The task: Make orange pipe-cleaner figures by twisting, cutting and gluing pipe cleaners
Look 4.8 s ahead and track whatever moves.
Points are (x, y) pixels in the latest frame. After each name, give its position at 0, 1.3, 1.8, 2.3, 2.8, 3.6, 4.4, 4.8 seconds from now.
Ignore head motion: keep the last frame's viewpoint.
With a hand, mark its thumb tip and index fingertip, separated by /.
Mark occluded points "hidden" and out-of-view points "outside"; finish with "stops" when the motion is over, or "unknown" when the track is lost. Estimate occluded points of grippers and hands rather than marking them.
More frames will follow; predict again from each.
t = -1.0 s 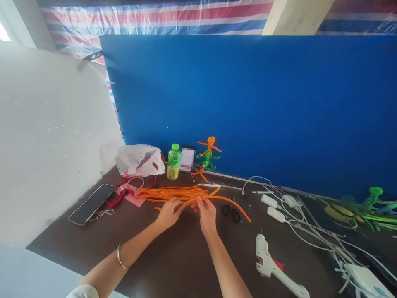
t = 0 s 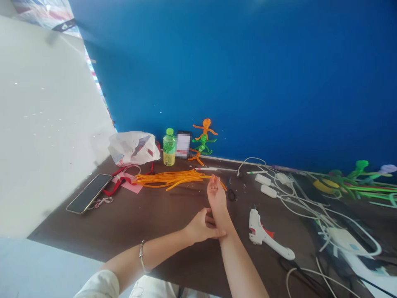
small bunch of orange pipe cleaners: (205, 177) (204, 181) (201, 182) (197, 179) (194, 179) (198, 175) stops
left hand: (225, 234)/(217, 217) (198, 260)/(194, 263) unknown
right hand: (217, 177)/(216, 177) (216, 178)/(215, 178) (215, 176)/(212, 176) (211, 177)/(210, 176) (209, 177)/(208, 176) (213, 176)/(213, 176) (214, 175)/(215, 174) (200, 177)/(201, 176)

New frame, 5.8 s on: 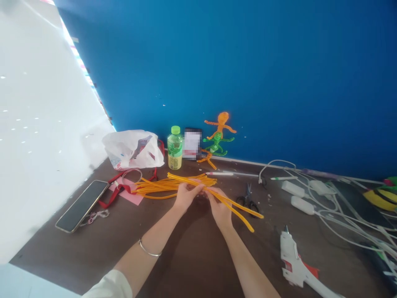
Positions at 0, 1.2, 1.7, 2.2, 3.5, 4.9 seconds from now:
right hand: (208, 191)/(205, 189) (214, 189)/(210, 193) (214, 188)/(210, 191) (214, 188)/(210, 195) (210, 193)/(207, 187) (210, 191)/(210, 190)

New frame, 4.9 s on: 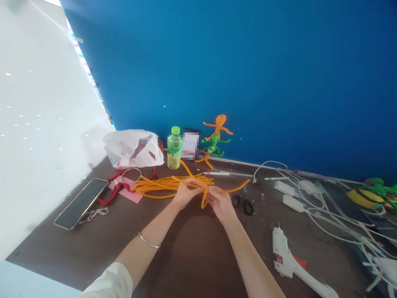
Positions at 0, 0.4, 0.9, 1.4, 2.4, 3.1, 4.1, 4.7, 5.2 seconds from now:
small bunch of orange pipe cleaners: (205, 188) (205, 187) (206, 188) (207, 188) (208, 186) (209, 188) (207, 185) (213, 187) (216, 197)
left hand: (205, 189)/(204, 185) (205, 187)/(203, 185) (207, 191)/(204, 186) (208, 190)/(205, 182) (199, 189)/(210, 179) (208, 193)/(210, 193) (206, 186)/(208, 189) (210, 190)/(211, 196) (217, 195)/(218, 199)
right hand: (209, 189)/(208, 188) (207, 191)/(209, 188) (207, 190)/(208, 190) (208, 188)/(209, 188) (211, 188)/(213, 194) (212, 190)/(211, 194) (212, 190)/(212, 187) (214, 189)/(212, 186) (220, 198)/(219, 199)

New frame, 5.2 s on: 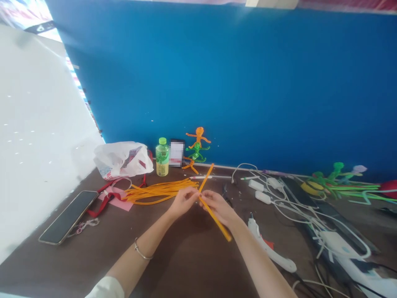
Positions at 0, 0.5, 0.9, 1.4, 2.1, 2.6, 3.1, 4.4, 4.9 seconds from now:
small bunch of orange pipe cleaners: (199, 195) (192, 196) (192, 199) (194, 205) (188, 218) (182, 219) (184, 217) (165, 196) (169, 195)
large bundle of orange pipe cleaners: (162, 190) (162, 190) (162, 190) (162, 190) (162, 190) (162, 190) (162, 190) (189, 184) (190, 185)
left hand: (200, 193)/(201, 197) (193, 193)/(192, 200) (195, 195)/(190, 205) (191, 196)/(197, 206) (193, 199)/(198, 210) (193, 200)/(196, 212) (193, 204)/(193, 215) (167, 184)/(168, 192) (168, 184)/(174, 190)
right hand: (202, 195)/(201, 196) (191, 200)/(193, 202) (195, 202)/(191, 205) (194, 199)/(196, 199) (195, 204)/(192, 204) (196, 200)/(197, 198) (195, 198)/(196, 199) (194, 187)/(193, 185) (185, 178)/(183, 182)

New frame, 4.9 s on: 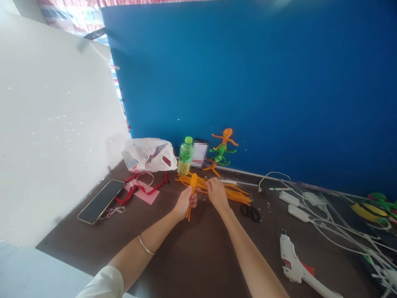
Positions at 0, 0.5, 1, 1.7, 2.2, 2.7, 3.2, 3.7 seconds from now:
small bunch of orange pipe cleaners: (192, 195) (194, 199) (200, 208) (205, 214) stops
single orange pipe cleaner: hidden (220, 206) (228, 204) (235, 209) (234, 210) (230, 211) (232, 208) (231, 205)
left hand: (192, 184)/(196, 191) (198, 189)/(201, 194) (205, 196)/(203, 206) (211, 204)/(204, 215) (209, 202)/(210, 216) (209, 201)/(211, 216) (212, 208)/(201, 217) (212, 204)/(205, 215)
right hand: (208, 181)/(205, 185) (213, 199)/(213, 184) (216, 200)/(214, 192) (219, 202)/(217, 205) (216, 204)/(215, 207) (215, 207)/(214, 211) (218, 205)/(213, 200) (221, 202)/(218, 200)

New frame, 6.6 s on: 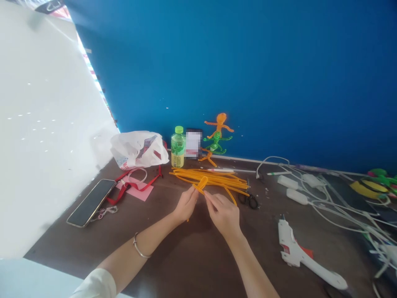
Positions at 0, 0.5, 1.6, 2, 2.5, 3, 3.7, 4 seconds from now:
small bunch of orange pipe cleaners: (197, 195) (197, 196) (196, 197) (196, 197) (198, 201) (202, 213) (194, 206) (197, 196)
single orange pipe cleaner: (221, 193) (222, 191) (220, 194) (220, 194) (220, 191) (213, 185) (224, 179) (231, 192)
left hand: (198, 189)/(196, 197) (197, 187)/(195, 197) (197, 188)/(196, 192) (198, 188)/(197, 192) (200, 195)/(199, 197) (209, 209)/(205, 210) (203, 194)/(197, 197) (199, 191)/(197, 193)
right hand: (209, 199)/(202, 192) (210, 198)/(203, 192) (209, 197)/(206, 195) (209, 198)/(208, 199) (210, 200)/(207, 200) (210, 199)/(211, 200) (205, 196)/(201, 198) (214, 201)/(206, 201)

